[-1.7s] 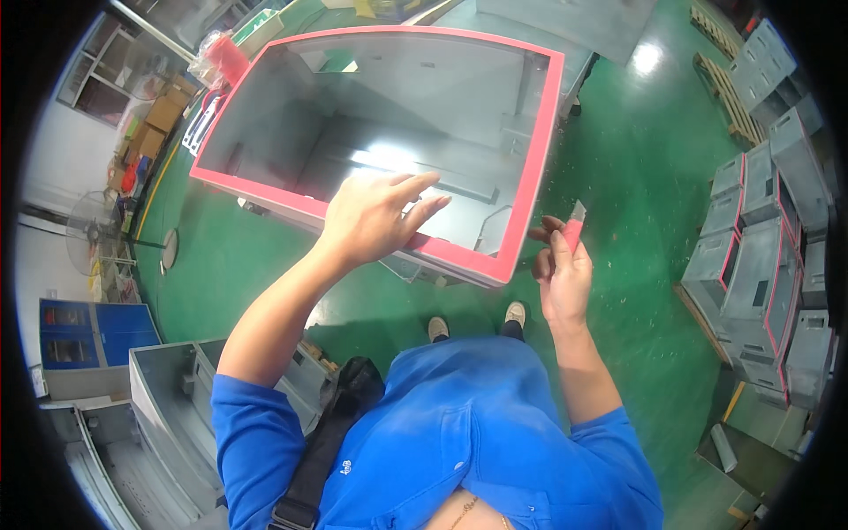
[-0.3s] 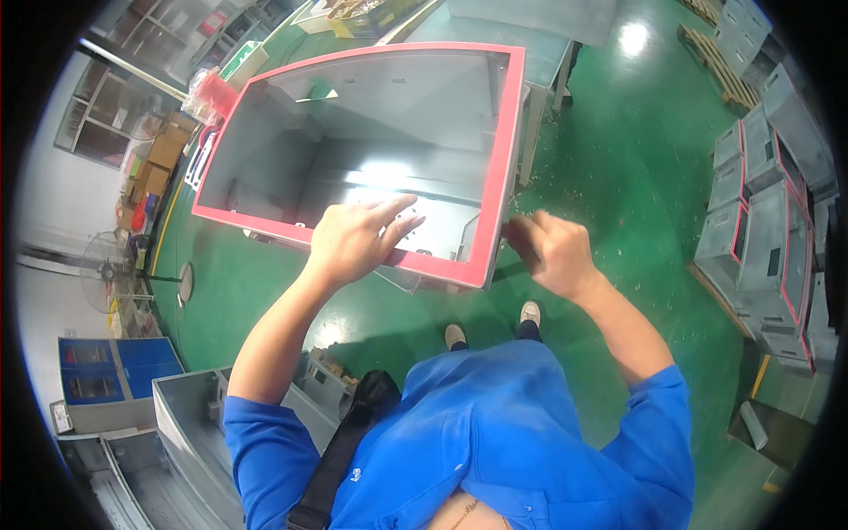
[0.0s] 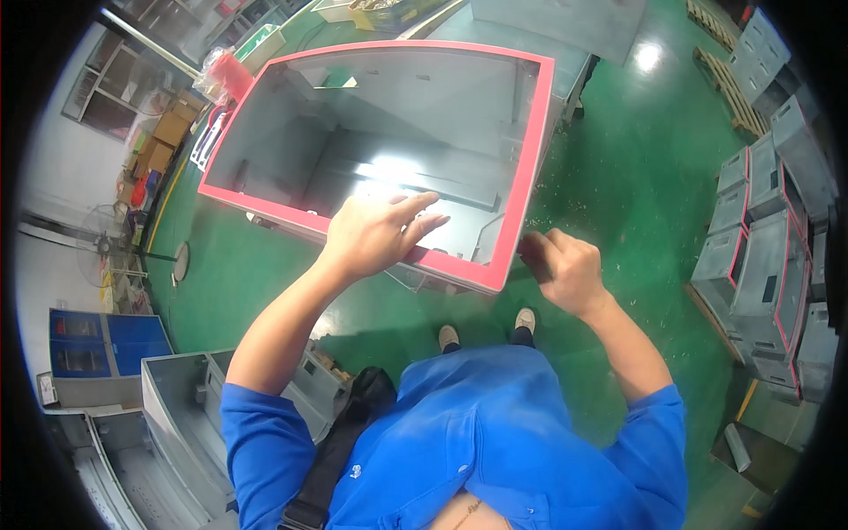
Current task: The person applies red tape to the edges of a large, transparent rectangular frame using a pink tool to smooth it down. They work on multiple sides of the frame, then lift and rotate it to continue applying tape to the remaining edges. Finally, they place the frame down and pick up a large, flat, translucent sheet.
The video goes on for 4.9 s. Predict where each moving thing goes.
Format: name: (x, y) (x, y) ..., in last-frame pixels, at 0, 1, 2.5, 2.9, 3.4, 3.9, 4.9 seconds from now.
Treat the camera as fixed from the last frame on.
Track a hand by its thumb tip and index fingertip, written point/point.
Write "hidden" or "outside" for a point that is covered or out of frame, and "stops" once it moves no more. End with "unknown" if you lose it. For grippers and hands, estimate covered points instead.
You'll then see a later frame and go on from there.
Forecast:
pink utility knife: (533, 244) (537, 237) (567, 262) (555, 281) (534, 237) (536, 250) (308, 286)
left hand: (430, 218)/(432, 192) (429, 215)/(430, 192) (417, 215)/(421, 194) (413, 219)/(416, 196) (403, 208)/(401, 186) (407, 202)/(400, 185) (304, 340)/(301, 328)
right hand: (537, 247)/(536, 235) (534, 246)/(535, 235) (573, 264)/(564, 264) (553, 285)/(548, 282) (518, 241)/(507, 244) (526, 256)/(508, 248) (334, 333)/(326, 323)

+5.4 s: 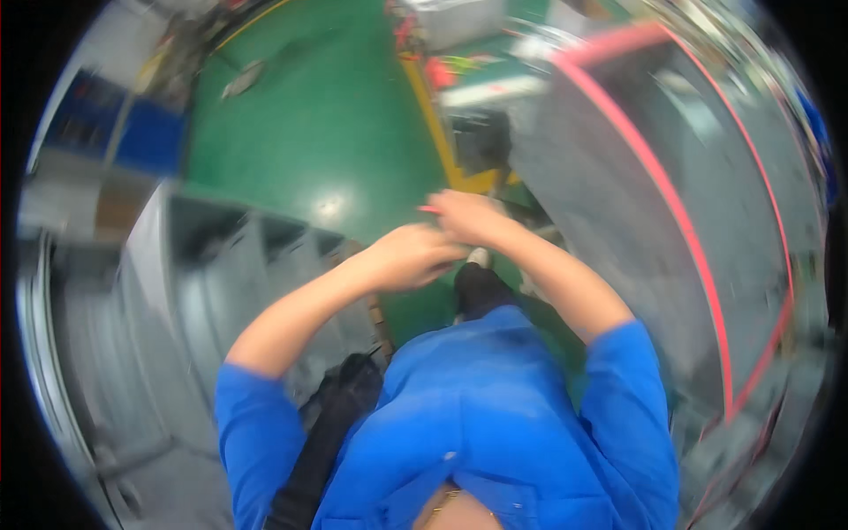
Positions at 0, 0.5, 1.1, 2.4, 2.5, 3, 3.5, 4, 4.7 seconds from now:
pink utility knife: (431, 209) (431, 178) (430, 139) (381, 101) (365, 115) (349, 142) (461, 125) (733, 294) (725, 312)
metal file with red handle: hidden hidden (480, 33) (480, 33) (480, 33) (503, 63) (625, 199) (705, 409) (734, 423)
left hand: (441, 268)/(462, 257) (521, 93)/(527, 95) (563, 148)/(574, 154) (388, 101)/(393, 113) (373, 118)/(374, 125) (355, 146)/(355, 151) (475, 140)/(474, 134) (727, 302)/(742, 297) (722, 313)/(731, 305)
right hand: (441, 218)/(442, 214) (462, 190)/(461, 189) (454, 162)/(452, 163) (432, 86)/(435, 90) (461, 76)/(471, 79) (512, 76)/(515, 80) (520, 353)/(520, 349) (671, 409)/(669, 402) (701, 402)/(693, 395)

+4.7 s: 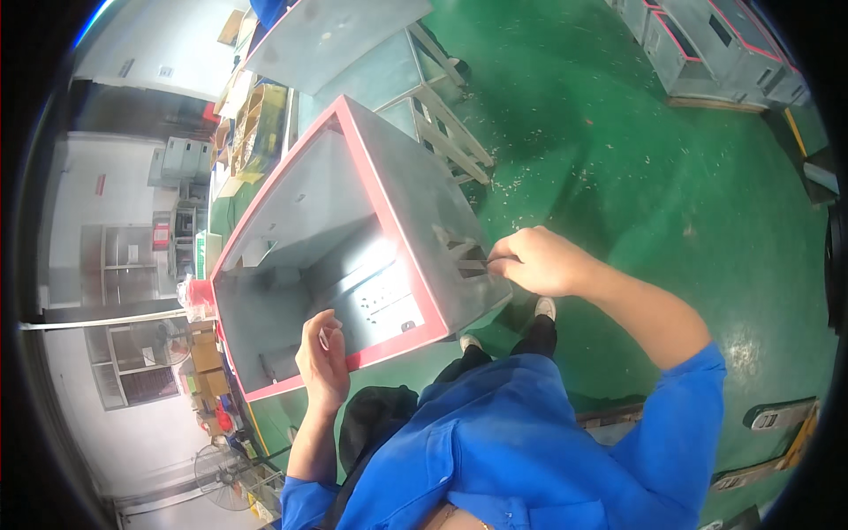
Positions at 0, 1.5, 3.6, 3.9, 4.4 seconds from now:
pink utility knife: (326, 339) (337, 346) stops
metal file with red handle: (488, 261) (468, 223) (459, 239) (461, 226) (453, 212)
right hand: (501, 269)/(499, 272) (502, 219)/(502, 216) (498, 246)/(496, 244) (484, 234)/(483, 230) (482, 226)/(477, 222)

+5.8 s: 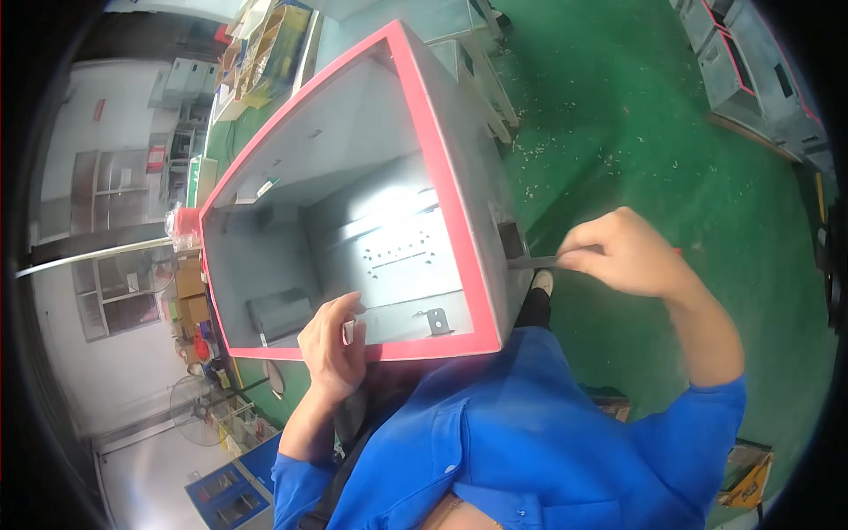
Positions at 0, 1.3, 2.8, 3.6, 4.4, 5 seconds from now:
grey metal cabinet with red-taped rim: (371, 212) (371, 212) (261, 262) (275, 84) (207, 225) hidden
pink utility knife: (348, 330) (357, 321) (278, 346) (303, 314) (302, 370) hidden
metal file with red handle: (554, 261) (565, 189) hidden (324, 150) (241, 295) hidden
left hand: (359, 322)/(353, 296) (366, 313)/(360, 291) (288, 339)/(278, 344) (306, 307)/(304, 302) (291, 373)/(300, 362) (335, 464)/(330, 463)
right hand: (570, 264)/(569, 261) (587, 192)/(583, 204) (408, 319)/(412, 307) (357, 100)/(361, 114) (307, 373)/(301, 366) (322, 406)/(324, 405)

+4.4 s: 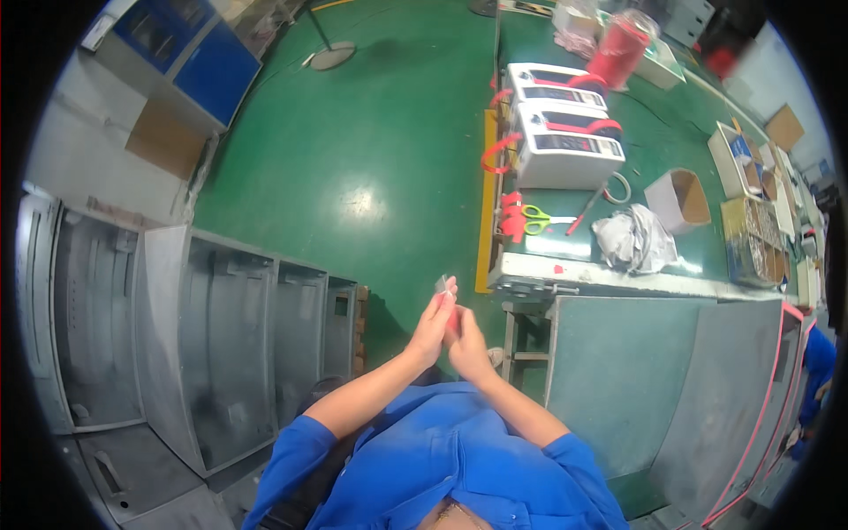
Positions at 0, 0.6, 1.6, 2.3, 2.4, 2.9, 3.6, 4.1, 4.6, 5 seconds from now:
bare grey metal cabinet: (205, 344) (205, 344) (196, 344) (187, 350) (185, 349) (189, 354) (191, 352) (188, 354) (247, 349) (408, 406)
left hand: (446, 294)/(451, 282) (287, 359)/(282, 344) (186, 450)/(196, 459) (197, 451)/(203, 464) (196, 450)/(205, 463) (197, 450)/(209, 458) (239, 460)/(241, 467) (223, 472)/(234, 468) (199, 457)/(210, 446) (175, 369)/(185, 349)
right hand: (448, 322)/(455, 304) (358, 275)/(355, 269) (210, 216)/(215, 222) (191, 216)/(200, 225) (188, 214)/(197, 223) (195, 207)/(201, 215) (196, 202)/(202, 212) (213, 208)/(222, 218) (333, 234)/(340, 244) (620, 417)/(595, 403)

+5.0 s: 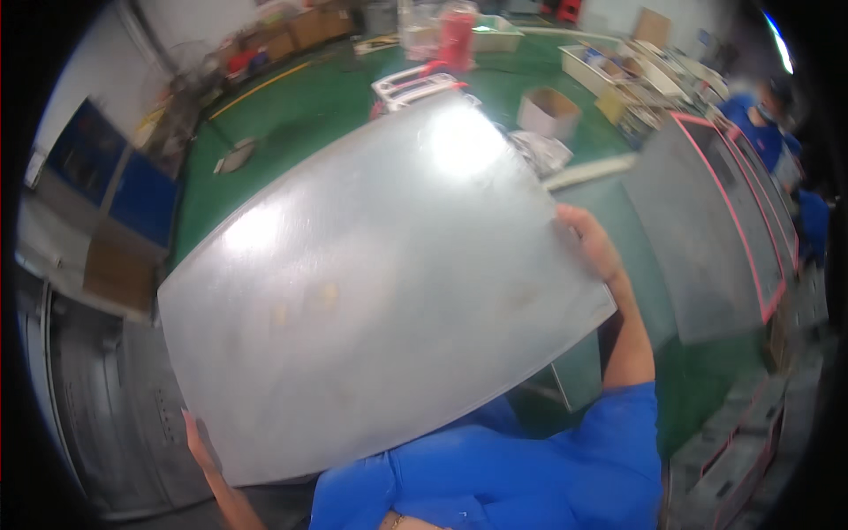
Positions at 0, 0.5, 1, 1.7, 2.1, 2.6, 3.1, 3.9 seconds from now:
bare grey metal cabinet: (384, 291) (447, 312) (483, 230) (610, 209) (652, 221) (604, 196) (551, 159) (551, 159)
crumpled white cloth: (541, 152) (541, 152) (541, 152) (541, 152) (541, 152) (541, 152) (541, 152) (517, 125)
left hand: (182, 414)/(188, 399) (356, 201)/(367, 227) (511, 150)/(505, 174) (534, 170)/(531, 152) (544, 132)/(567, 119) (560, 152)/(566, 127) (408, 238)/(423, 240) (419, 145)/(428, 125)
right hand: (560, 213)/(536, 223) (681, 378)/(668, 365) (629, 240)/(623, 239) (710, 304)/(707, 301) (730, 411)/(729, 408) (592, 350)/(594, 350) (454, 225)/(458, 224) (518, 127)/(546, 125)

